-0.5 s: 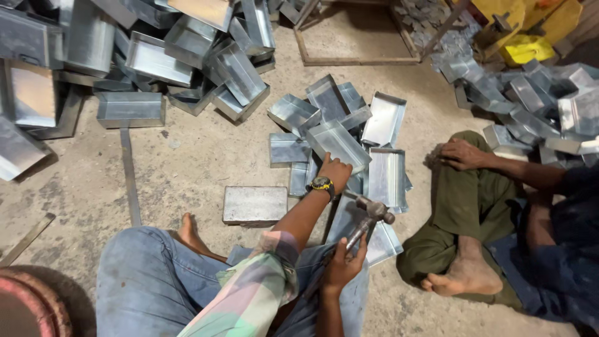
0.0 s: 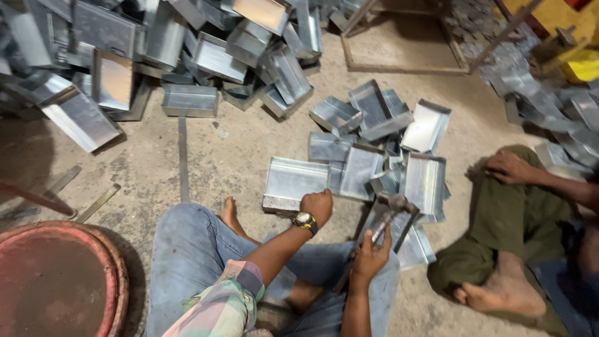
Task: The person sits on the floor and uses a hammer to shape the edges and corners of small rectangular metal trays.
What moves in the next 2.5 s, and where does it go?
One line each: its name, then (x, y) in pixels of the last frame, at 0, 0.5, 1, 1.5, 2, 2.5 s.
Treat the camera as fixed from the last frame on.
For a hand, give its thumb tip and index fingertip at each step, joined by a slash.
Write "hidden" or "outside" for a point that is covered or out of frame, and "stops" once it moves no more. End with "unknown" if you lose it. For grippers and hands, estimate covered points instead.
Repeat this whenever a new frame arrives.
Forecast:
rectangular metal tray: (297, 180) (298, 176) (297, 175) (290, 195) (292, 199) (293, 185)
ball-peen hammer: (384, 223) (365, 201) (341, 211) (348, 197) (358, 217) (354, 207)
left hand: (328, 197)/(327, 196) (307, 182)/(298, 156) (307, 183)/(298, 154) (298, 210)/(291, 174) (287, 176)/(284, 169) (306, 193)/(294, 158)
right hand: (368, 231)/(386, 223) (353, 229)/(373, 211) (335, 228)/(345, 211) (338, 225)/(351, 208) (349, 235)/(362, 221) (345, 230)/(358, 214)

